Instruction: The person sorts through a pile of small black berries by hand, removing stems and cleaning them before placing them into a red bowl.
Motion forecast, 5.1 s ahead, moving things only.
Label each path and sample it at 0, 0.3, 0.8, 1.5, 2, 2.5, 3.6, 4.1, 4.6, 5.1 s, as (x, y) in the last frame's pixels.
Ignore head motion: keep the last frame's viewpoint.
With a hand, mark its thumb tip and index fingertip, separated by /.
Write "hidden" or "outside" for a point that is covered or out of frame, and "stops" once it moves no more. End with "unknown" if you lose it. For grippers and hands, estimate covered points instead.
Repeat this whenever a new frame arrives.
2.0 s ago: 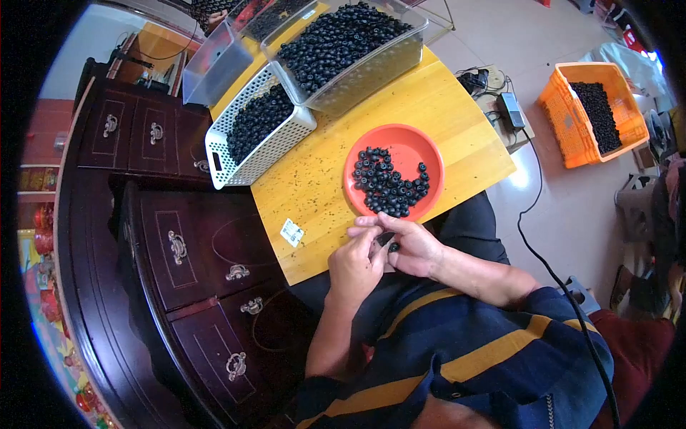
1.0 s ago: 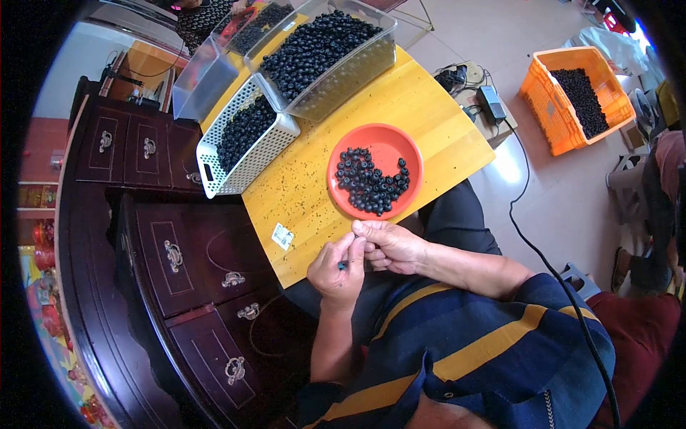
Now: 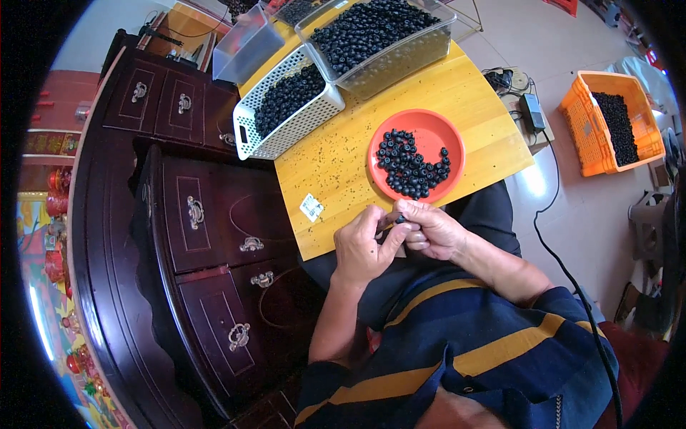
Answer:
small knife with blue handle: (384, 226) (385, 228) (377, 219) (387, 155) (380, 158) (380, 157) (364, 191) (351, 222) (336, 249) (337, 250)
small black berry: (400, 219) (400, 218) hidden hidden hidden hidden hidden hidden (357, 235) (357, 234)
left hand: (411, 225)/(384, 224) (410, 225)/(386, 223) (406, 213)/(378, 214) (415, 155)/(378, 163) (409, 158)/(370, 163) (409, 159)/(370, 161) (392, 191)/(360, 198) (382, 223)/(347, 215) (367, 237)/(349, 228) (368, 237)/(351, 230)
right hand: (403, 199)/(402, 217) (400, 200)/(405, 217) (388, 196)/(385, 215) (414, 130)/(409, 153) (416, 127)/(406, 148) (411, 131)/(402, 153) (398, 159)/(389, 183) (368, 202)/(365, 223) (371, 210)/(369, 234) (371, 206)/(370, 226)

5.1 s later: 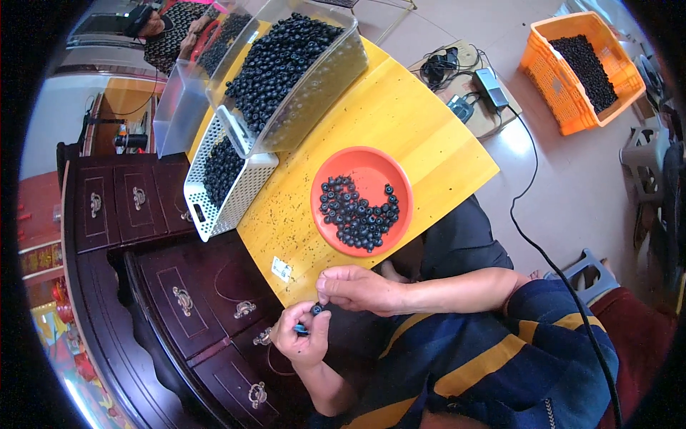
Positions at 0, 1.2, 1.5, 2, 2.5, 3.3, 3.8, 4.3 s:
small knife with blue handle: (301, 329) (303, 297) (310, 310) (321, 329) (323, 341) (322, 338) (333, 341) (335, 340)
small black berry: hidden (362, 270) (355, 287) (329, 301) (332, 310) (336, 325) (344, 336) (343, 336)
left hand: (328, 309)/(310, 306) (314, 275)/(300, 261) (362, 291)/(350, 281) (333, 307)/(323, 302) (333, 319)/(323, 311) (345, 335)/(323, 327) (354, 342)/(333, 335) (355, 341)/(335, 334)
right hand: (318, 284)/(325, 301) (348, 234)/(324, 249) (340, 251)/(321, 266) (337, 290)/(330, 298) (331, 308)/(325, 317) (334, 319)/(336, 322) (343, 329)/(344, 330) (342, 331)/(345, 332)

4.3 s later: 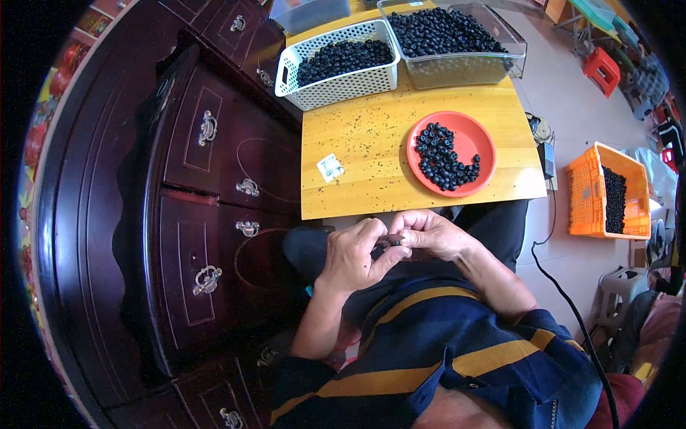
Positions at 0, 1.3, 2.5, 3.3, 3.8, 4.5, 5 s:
small knife with blue handle: (383, 242) (392, 238) (408, 205) (390, 213) (394, 223) (412, 233) (418, 237)
small black berry: (394, 242) (379, 69) hidden hidden hidden hidden hidden
handful of black berries: hidden hidden hidden hidden hidden (465, 160) (460, 182)
left hand: (409, 250)/(384, 238) (401, 252)/(384, 252) (422, 173)/(421, 170) (409, 181)/(406, 185) (412, 190)/(406, 195) (429, 202)/(427, 206) (432, 204)/(431, 209)
right hand: (401, 233)/(393, 241) (381, 86)/(384, 79) (429, 179)/(425, 161) (411, 175)/(414, 155) (414, 163)/(422, 145) (469, 137)/(457, 137) (461, 160)/(444, 157)

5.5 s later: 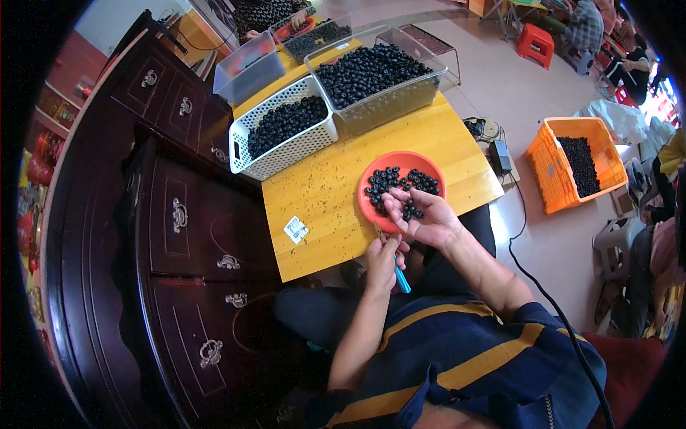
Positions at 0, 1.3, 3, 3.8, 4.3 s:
small knife with blue handle: (396, 268) (375, 256) (374, 248) (329, 213) (383, 251)
handful of black berries: (412, 211) hidden hidden (396, 249) (395, 251)
left hand: (398, 235)/(401, 237) (389, 246)/(382, 238) (391, 249)/(373, 247) (348, 221)/(334, 207) (391, 258)/(381, 246)
right hand: (413, 189)/(394, 190) (389, 224)/(390, 249) (382, 233)/(381, 243) (392, 226)/(372, 230) (387, 226)/(365, 230)

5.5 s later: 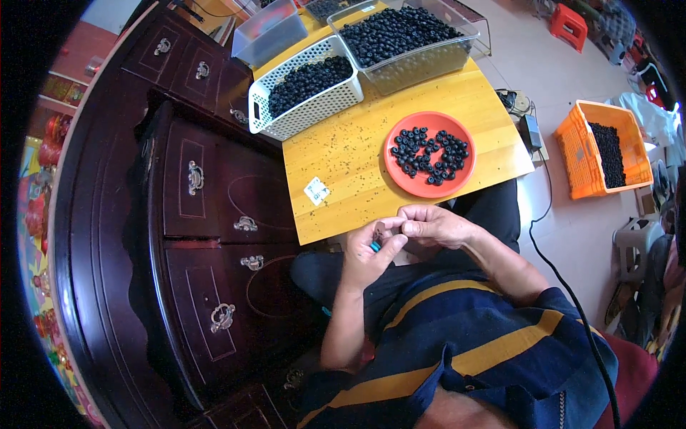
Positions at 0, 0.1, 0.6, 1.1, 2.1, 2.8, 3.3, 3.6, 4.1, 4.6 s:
small knife with blue handle: (376, 242) (381, 245) (384, 247) (386, 251) (405, 239) (407, 243) (407, 235) (409, 236) (407, 234) hidden
small black berry: hidden hidden (403, 228) (405, 224) (417, 239) (417, 242) (413, 238) (417, 236) (413, 233) hidden
left hand: (405, 238)/(402, 221) (409, 240)/(406, 222) (409, 232)/(405, 216) (405, 227)/(401, 222) (426, 249)/(404, 237) (426, 248)/(401, 240) (426, 244)/(399, 236) (426, 242)/(400, 237) (425, 240)/(398, 236) (419, 237)/(399, 229)
right hand: (406, 226)/(408, 232) (407, 228)/(405, 233) (409, 223)/(402, 227) (411, 215)/(402, 223) (417, 233)/(413, 236) (412, 236)/(414, 240) (419, 231)/(419, 236) (414, 225)/(417, 236) (415, 224)/(419, 236) (412, 217)/(412, 230)

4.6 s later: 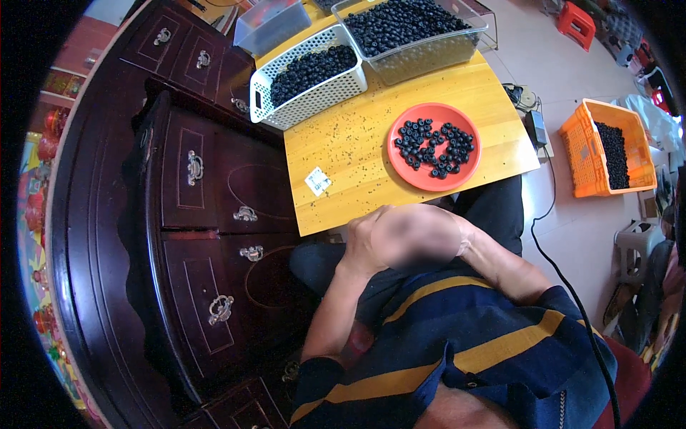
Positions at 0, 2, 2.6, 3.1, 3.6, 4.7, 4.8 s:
small knife with blue handle: hidden (386, 233) (395, 232) (404, 226) (402, 224) (393, 220) (384, 226)
left hand: (421, 231)/(401, 222) (412, 227)/(409, 220) (421, 232)/(403, 223) (425, 231)/(399, 226) (422, 228)/(396, 225) (414, 221)/(395, 217) (408, 219)/(395, 211)

